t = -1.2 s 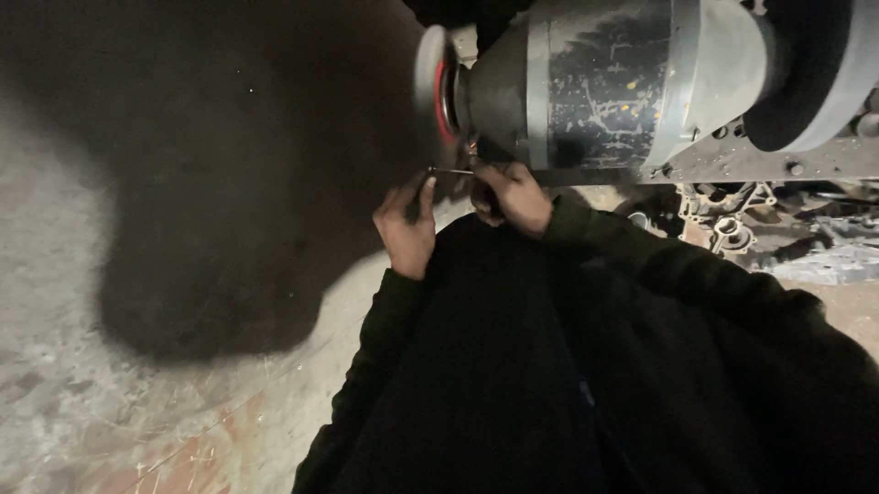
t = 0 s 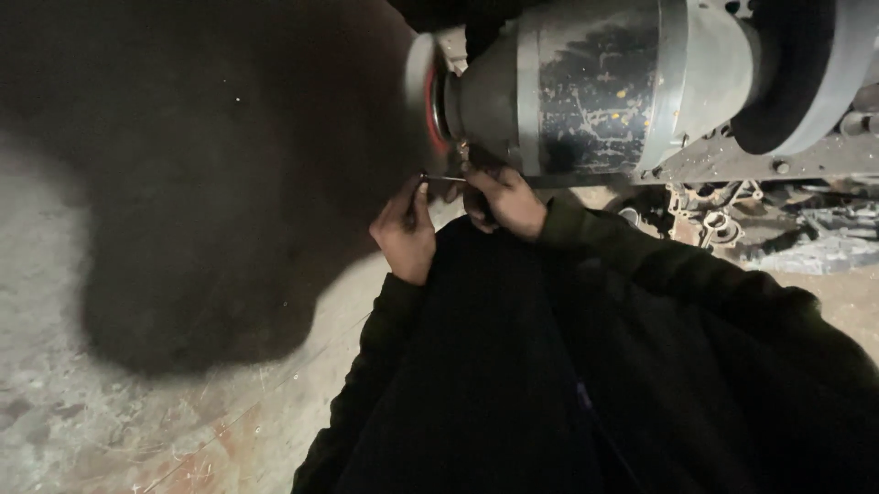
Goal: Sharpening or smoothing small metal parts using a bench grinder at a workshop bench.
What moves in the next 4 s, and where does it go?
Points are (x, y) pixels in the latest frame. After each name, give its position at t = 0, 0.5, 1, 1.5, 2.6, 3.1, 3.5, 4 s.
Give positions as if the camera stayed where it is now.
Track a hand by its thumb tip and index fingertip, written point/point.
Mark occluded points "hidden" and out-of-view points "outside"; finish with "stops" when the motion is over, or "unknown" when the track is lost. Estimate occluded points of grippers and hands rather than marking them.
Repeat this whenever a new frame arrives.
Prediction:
small thin metal bolt: (444, 177) (445, 174) (448, 177) (455, 172) (445, 176) (446, 171) (434, 152) (452, 172)
left hand: (422, 186)/(416, 175) (423, 183)/(417, 175) (424, 187)/(421, 177) (433, 179)/(427, 177) (424, 182)/(422, 172) (425, 175)/(418, 167) (414, 165)/(412, 158) (426, 193)/(421, 173)
right hand: (464, 167)/(454, 199) (468, 163)/(459, 199) (470, 162)/(460, 202) (478, 155)/(470, 194) (467, 170)/(472, 202) (463, 188)/(462, 193) (458, 172)/(459, 182) (473, 190)/(481, 185)

